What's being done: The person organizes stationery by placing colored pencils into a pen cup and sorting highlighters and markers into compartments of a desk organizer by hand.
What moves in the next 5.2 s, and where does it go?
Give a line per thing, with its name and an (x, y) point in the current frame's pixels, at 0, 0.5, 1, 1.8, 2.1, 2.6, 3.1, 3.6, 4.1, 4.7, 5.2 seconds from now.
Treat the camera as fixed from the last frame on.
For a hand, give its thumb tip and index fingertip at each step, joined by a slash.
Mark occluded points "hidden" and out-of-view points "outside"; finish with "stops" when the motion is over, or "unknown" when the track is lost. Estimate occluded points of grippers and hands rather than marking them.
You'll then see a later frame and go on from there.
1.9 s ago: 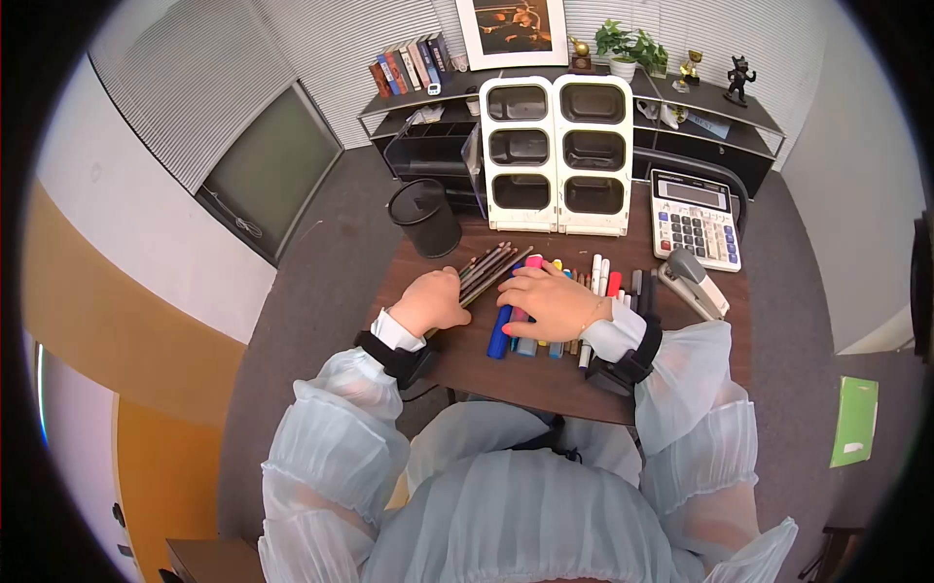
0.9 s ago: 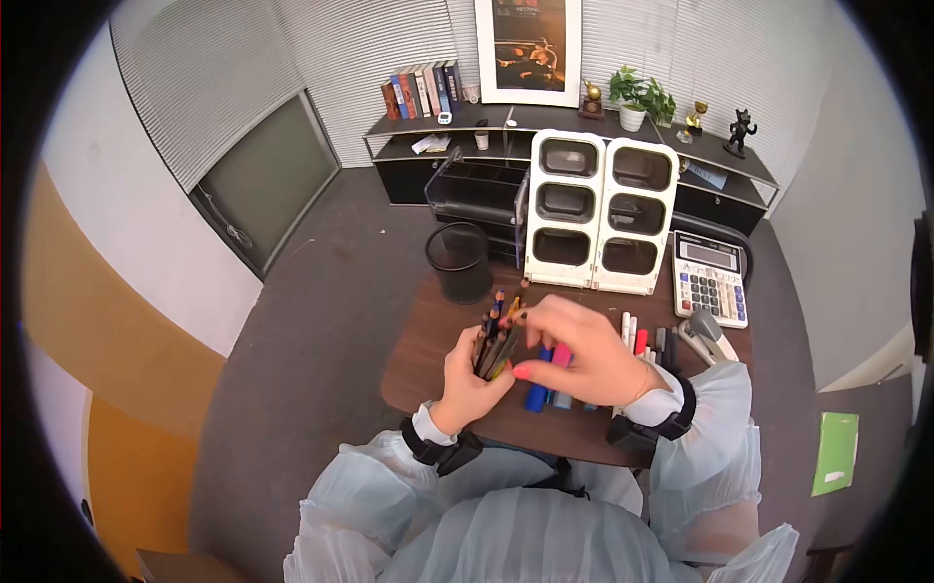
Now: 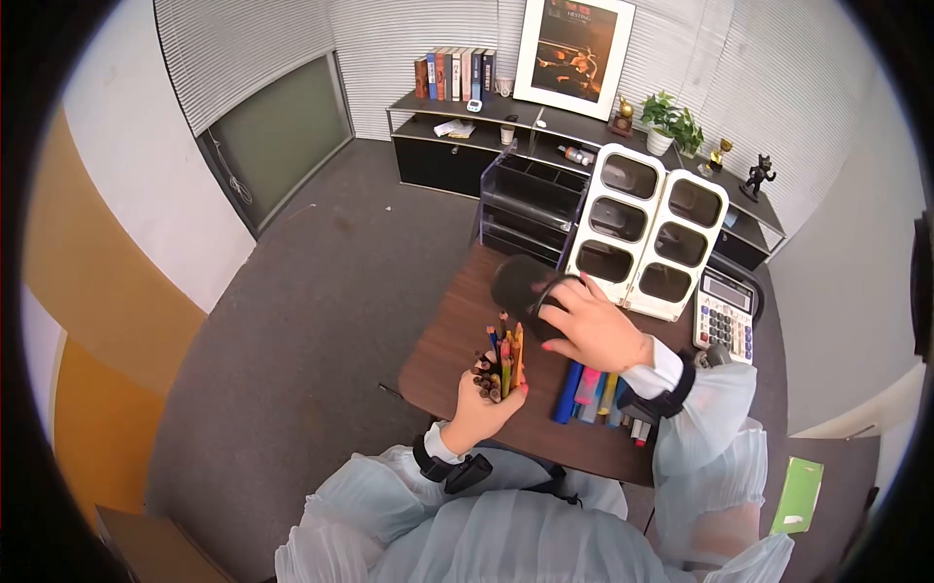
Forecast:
bunch of colored pencils: (499, 367) (502, 365) (509, 362) (488, 369) (496, 384) (516, 402) (530, 390) (494, 388) (526, 410) (538, 395) (503, 384)
black mesh pen cup: (531, 294) (509, 275) (529, 293) (543, 331) (550, 329) stops
left hand: (525, 388)/(516, 373) (525, 388)/(515, 371) (523, 388)/(515, 366) (517, 387)/(508, 369) (527, 390)/(521, 377) (532, 404)/(531, 381) (536, 395)/(524, 385) (533, 389)/(522, 380) (542, 408)/(539, 384) (542, 393)/(540, 371) (532, 381)/(530, 370)
right hand: (549, 347)/(536, 316) (531, 336)/(522, 300) (533, 321)/(534, 290) (563, 371)/(562, 357) (579, 380)/(574, 346) (564, 403)/(565, 380) (620, 352)/(624, 330) (611, 303)/(612, 276) (552, 423)/(537, 384) (616, 347)/(611, 324) (597, 316)/(604, 287)

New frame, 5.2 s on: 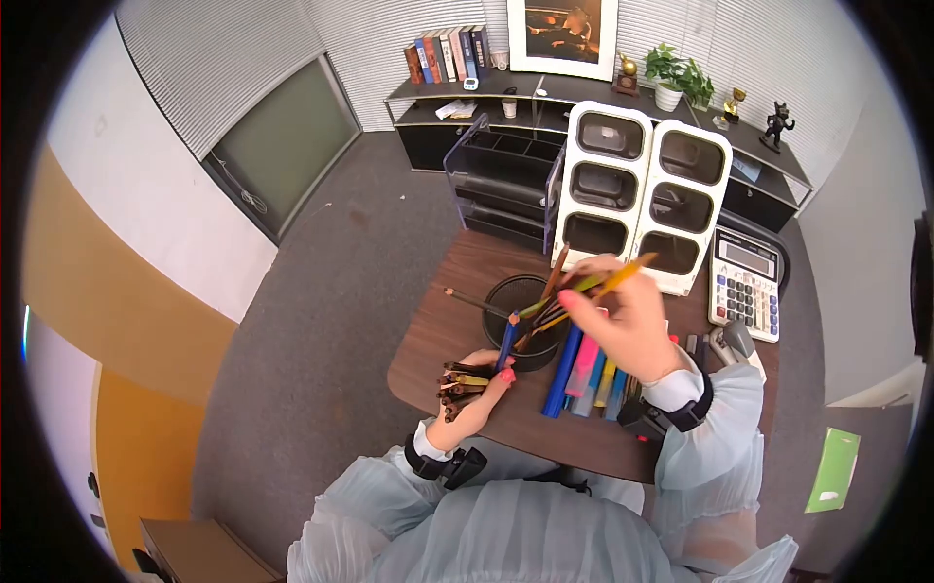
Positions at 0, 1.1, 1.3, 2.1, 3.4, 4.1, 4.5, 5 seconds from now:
bunch of colored pencils: (470, 382) (500, 407) (494, 393) (474, 226) stops
pink highlighter: (584, 363) (584, 363) (584, 363) (584, 363) (584, 363) (584, 363) (584, 363) (634, 327)
yellow highlighter: (606, 382) (606, 382) (606, 382) (606, 382) (606, 382) (606, 382) (606, 382) (666, 359)
blue highlighter: (617, 392) (617, 392) (617, 392) (617, 392) (617, 392) (617, 392) (617, 392) (667, 383)
left hand: (510, 375)/(510, 363) (527, 410)/(524, 382) (520, 386)/(519, 368) (523, 385)/(523, 374) (538, 376)/(468, 301) (463, 270)/(404, 220) (599, 369)/(571, 351) (629, 381)/(602, 331)
right hand: (565, 305)/(572, 270) (523, 416)/(516, 400) (569, 384)/(562, 354) (523, 423)/(516, 368) (576, 295)/(613, 219) (806, 254)/(829, 206) (798, 257)/(814, 217) (759, 264)/(781, 222)

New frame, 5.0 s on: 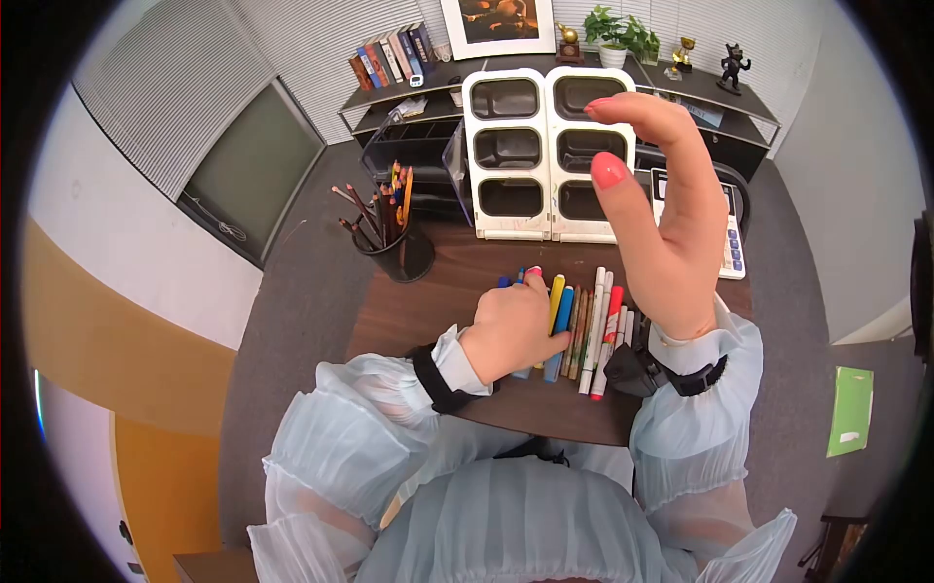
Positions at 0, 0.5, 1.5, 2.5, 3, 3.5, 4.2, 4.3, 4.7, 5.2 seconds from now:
pink highlighter: (533, 277) (562, 289) (503, 256) (570, 108) stops
yellow highlighter: (555, 303) (541, 298) (512, 286) (530, 285) (508, 278) (650, 89) (578, 94) (577, 98) (574, 111) (574, 111)
blue highlighter: (560, 328) (563, 312) (524, 294) (535, 306) (521, 290) (645, 114) (593, 122) (600, 130) (578, 94) (593, 108)
blue highlighter: hidden hidden hidden (518, 292) (500, 283) (501, 279) (507, 282) (507, 280) (512, 279) (515, 293)
light blue ballpoint pen: hidden (503, 283) hidden (439, 323) stops
left hand: (564, 338)/(527, 290) (551, 336)/(539, 292) (534, 307)/(510, 239) (546, 319)/(537, 262) (536, 297)/(515, 251) (515, 269)/(519, 260) (521, 276)/(524, 268) (521, 274)/(524, 267) (521, 274)/(524, 266) (535, 300)/(512, 258)
right hand: (596, 168)/(606, 113) (591, 177)/(600, 130) (507, 248)/(521, 222) (609, 119)/(623, 80) (501, 278)/(522, 251) (676, 98)/(694, 91) (588, 96)/(587, 73) (587, 109)/(579, 83) (580, 73)/(576, 59) (500, 295)/(501, 267)

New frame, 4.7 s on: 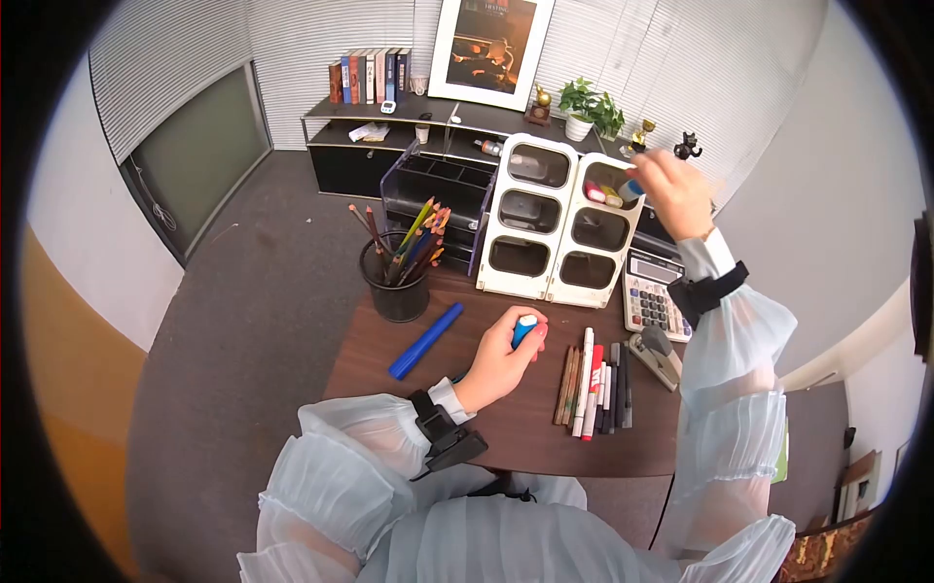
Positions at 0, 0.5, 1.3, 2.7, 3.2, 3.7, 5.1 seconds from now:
blue highlighter: (522, 332) (531, 346) (611, 188) stops
dark blue marker: (426, 341) (426, 341) (427, 336) (543, 337) (610, 237) (591, 235) (591, 235)
bunch of brown pens: (568, 386) (568, 386) (568, 386) (568, 386) (568, 386) (568, 386) (580, 312)
left hand: (545, 330)/(543, 323) (558, 354)/(540, 315) (464, 376)/(444, 322) (547, 327)/(559, 326) (538, 318)/(547, 322) (538, 324)/(544, 325) (508, 293)/(515, 298)
right hand: (634, 173)/(639, 163) (535, 348)/(537, 323) (622, 201)/(637, 177) (552, 318)/(558, 302) (626, 257)/(626, 239) (604, 367)/(581, 357) (591, 343)/(590, 344)

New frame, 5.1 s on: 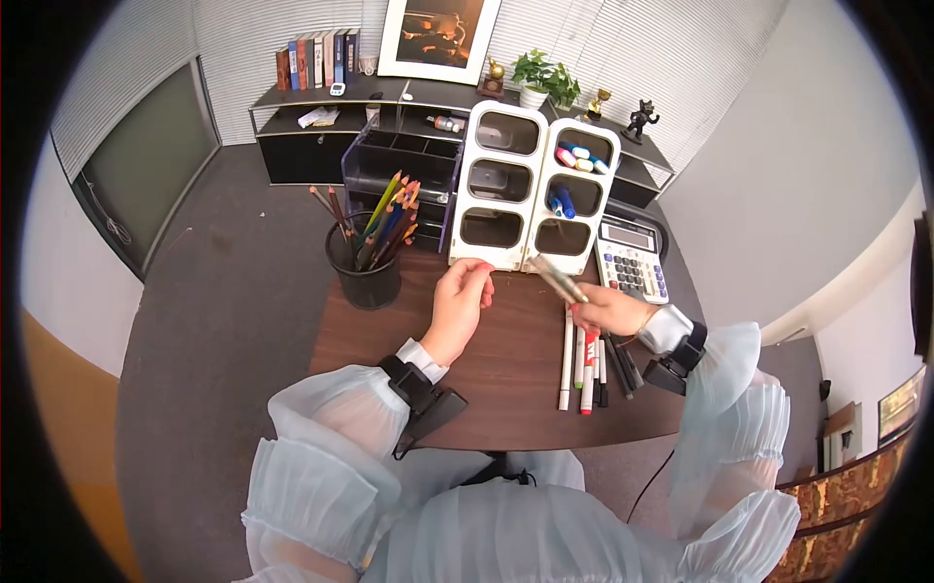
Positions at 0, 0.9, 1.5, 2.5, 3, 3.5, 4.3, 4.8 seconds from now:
bunch of brown pens: (560, 281) (551, 237) stops
bunch of white and red markers: (579, 364) (579, 362) (526, 355) (511, 244) (500, 237) (488, 238) stops
bunch of black and gray pens: (622, 363) (622, 363) (622, 363) (622, 363) (622, 363) (622, 363) (602, 344) (563, 340)
pair of white pens with black caps: (600, 372) (600, 372) (600, 372) (600, 372) (600, 372) (600, 372) (600, 372) (559, 392)
left hand: (484, 267)/(492, 272) (493, 274)/(497, 277) (485, 270)/(492, 274) (471, 256)/(482, 262) (472, 252)/(485, 260) (493, 268)/(500, 266) (544, 338)/(544, 331) (534, 387)/(553, 380)
right hand: (573, 312)/(572, 313) (587, 347)/(565, 341) (546, 345)/(534, 334) (536, 216)/(492, 230) (564, 219)/(529, 233) (606, 248)/(573, 232) (617, 370)/(617, 346) (583, 362)/(579, 336)

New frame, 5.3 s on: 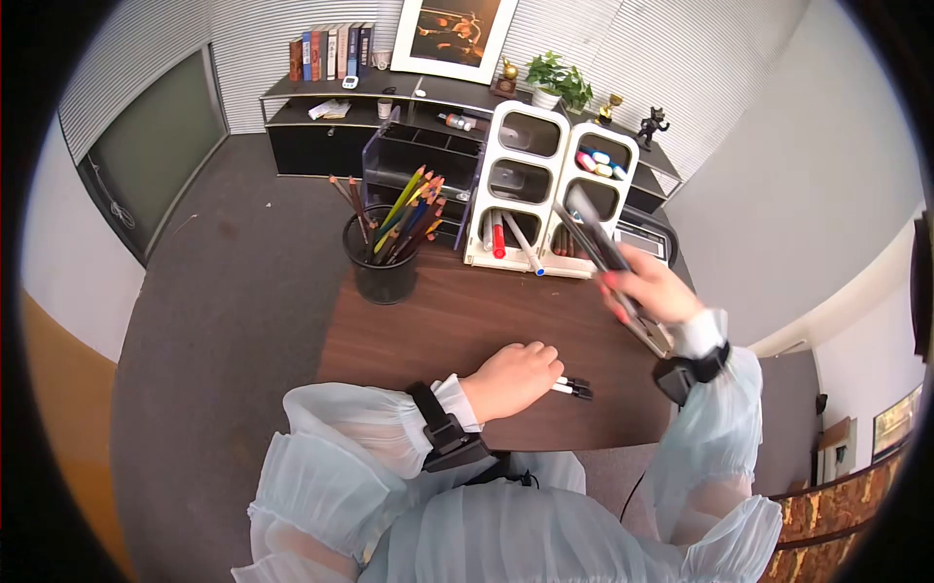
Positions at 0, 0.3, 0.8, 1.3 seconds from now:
bunch of black and gray pens: (598, 243) (538, 210) (515, 192) (519, 192)
pair of white pens with black caps: (565, 386) (560, 381) (564, 334) (567, 309)
left hand: (544, 386)/(543, 378) (539, 385)/(535, 376) (553, 343)/(549, 342) (552, 323)/(554, 322)
right hand: (608, 280)/(589, 267) (545, 197)/(517, 204) (581, 189)/(538, 196) (578, 302)/(578, 267)

